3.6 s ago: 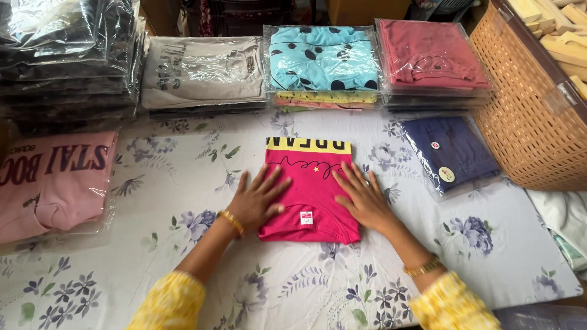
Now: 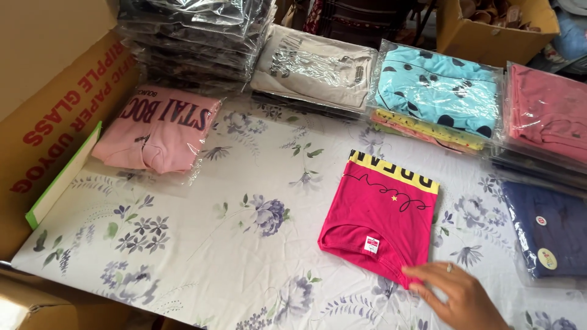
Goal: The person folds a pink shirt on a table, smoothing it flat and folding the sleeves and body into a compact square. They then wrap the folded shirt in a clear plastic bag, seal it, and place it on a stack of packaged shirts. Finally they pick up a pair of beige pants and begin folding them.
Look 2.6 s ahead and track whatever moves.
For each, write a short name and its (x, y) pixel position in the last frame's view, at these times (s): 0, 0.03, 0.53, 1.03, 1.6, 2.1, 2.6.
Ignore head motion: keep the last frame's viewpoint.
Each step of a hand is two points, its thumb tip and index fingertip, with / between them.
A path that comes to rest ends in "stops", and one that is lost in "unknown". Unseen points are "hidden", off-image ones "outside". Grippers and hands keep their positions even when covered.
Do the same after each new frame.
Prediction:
clear plastic bag with stickers: hidden hidden (331, 175) (326, 239) (349, 191) (346, 191) (339, 188)
left hand: (42, 280)/(48, 264) (56, 275)/(62, 260) (302, 220)/(328, 210) outside/(308, 317) (322, 253)/(347, 217) (295, 174)/(298, 159) (274, 163)/(261, 153)
right hand: (412, 287)/(408, 269) (413, 280)/(409, 263) (400, 238)/(407, 212) (410, 237)/(426, 203) (415, 232)/(434, 202) (374, 258)/(373, 242) (368, 265)/(364, 251)

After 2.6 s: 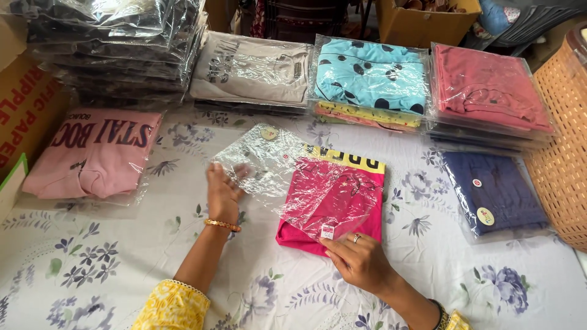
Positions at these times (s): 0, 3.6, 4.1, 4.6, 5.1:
plain clear plastic bag: hidden hidden (223, 200) (253, 207) (263, 253)
left hand: (225, 168)/(212, 160) (113, 310)/(93, 291) (333, 275)/(337, 268) (320, 282)/(316, 279) (267, 260)/(255, 200)
right hand: (328, 251)/(322, 238) (329, 255)/(325, 251) (349, 233)/(357, 210) (324, 259)/(316, 231) (344, 242)/(336, 212)

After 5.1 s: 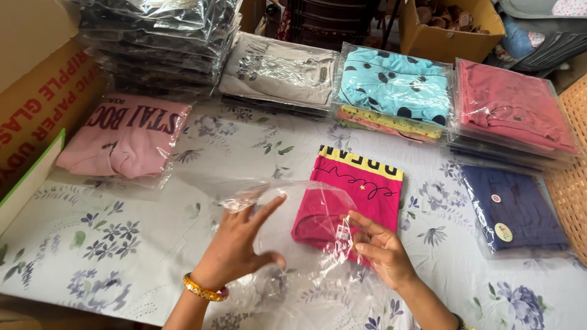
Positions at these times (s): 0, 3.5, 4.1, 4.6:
plain clear plastic bag: (280, 248) hidden hidden (246, 288)
plain clear plastic bag: hidden outside (214, 208) (228, 179)
left hand: (285, 254)/(279, 194) outside (273, 290)/(286, 271) (212, 260)/(199, 226)
right hand: (358, 247)/(352, 216) (268, 256)/(256, 248) (276, 235)/(281, 196) (302, 202)/(297, 184)

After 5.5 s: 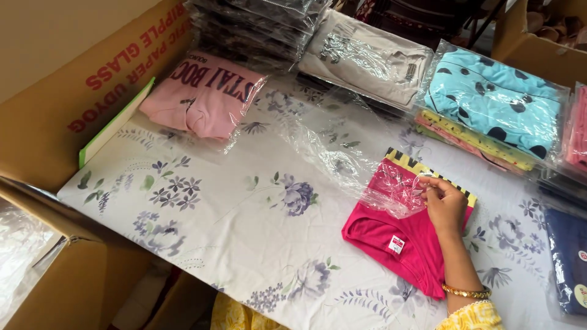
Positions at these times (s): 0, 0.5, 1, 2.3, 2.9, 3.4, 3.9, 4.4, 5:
plain clear plastic bag: (344, 160) (347, 160) (345, 162) (371, 165) (367, 204) (365, 203) (378, 203) (379, 198) (365, 201)
right hand: (430, 186)/(423, 178) (424, 185)/(424, 179) (422, 188)/(422, 180) (439, 208)/(443, 184) (451, 200)/(459, 181) (442, 199)/(469, 180) (454, 194)/(477, 173) (459, 206)/(461, 171) (443, 195)/(454, 180)

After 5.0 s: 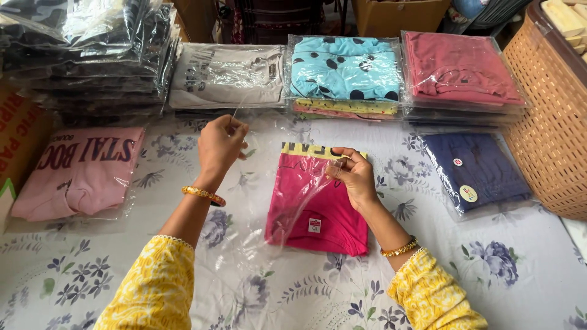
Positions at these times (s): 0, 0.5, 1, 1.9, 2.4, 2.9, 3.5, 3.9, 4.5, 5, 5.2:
plain clear plastic bag: (266, 202) (286, 221) (288, 222) (289, 220) (288, 202) (295, 197) (278, 200) (283, 211) (287, 207) (279, 202) (269, 200)
left hand: (245, 126)/(242, 131) (255, 145)/(255, 150) (239, 154)/(237, 159) (268, 146)/(266, 130) (314, 132)/(309, 134) (315, 135)/(306, 113) (296, 193)/(295, 160) (302, 196)/(301, 165) (268, 175)/(260, 148) (293, 236)/(302, 194) (278, 244)/(285, 201)
right hand: (328, 167)/(333, 150) (345, 158)/(346, 147) (328, 178)/(332, 151) (326, 178)/(332, 149) (329, 217)/(337, 175) (345, 225)/(348, 195) (360, 212)/(371, 183) (294, 164)/(292, 145) (357, 196)/(366, 169) (358, 223)/(374, 190) (351, 227)/(366, 194)

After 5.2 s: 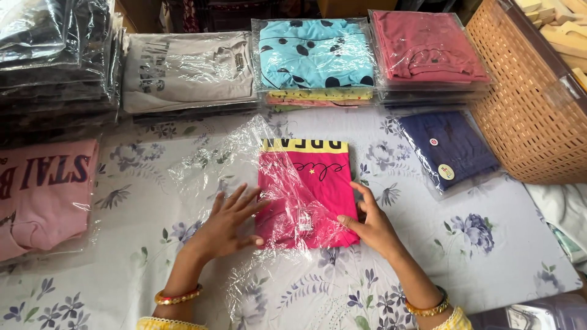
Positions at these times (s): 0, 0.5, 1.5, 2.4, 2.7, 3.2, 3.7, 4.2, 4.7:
folded pink shirt with yellow band: (305, 193) (381, 207) (358, 201) (392, 205) (389, 209) (392, 211) (405, 224) (406, 210) (324, 237)
plain clear plastic bag: (252, 202) (247, 194) (240, 193) (252, 181) (262, 174) (238, 123) (240, 157) (252, 160) (267, 153)
left hand: (267, 247)/(269, 200) (259, 245)/(264, 196) (278, 257)/(278, 202) (289, 185)/(296, 176) (291, 136)/(288, 139) (233, 154)/(232, 151) (293, 205)/(290, 194) (290, 195)/(291, 194) (282, 183)/(280, 181)
right hand: (339, 219)/(350, 183) (425, 218)/(427, 185) (376, 245)/(372, 214) (419, 227)/(413, 196) (416, 233)/(411, 204) (417, 240)/(415, 211) (435, 248)/(431, 215) (445, 247)/(440, 208) (378, 264)/(350, 235)

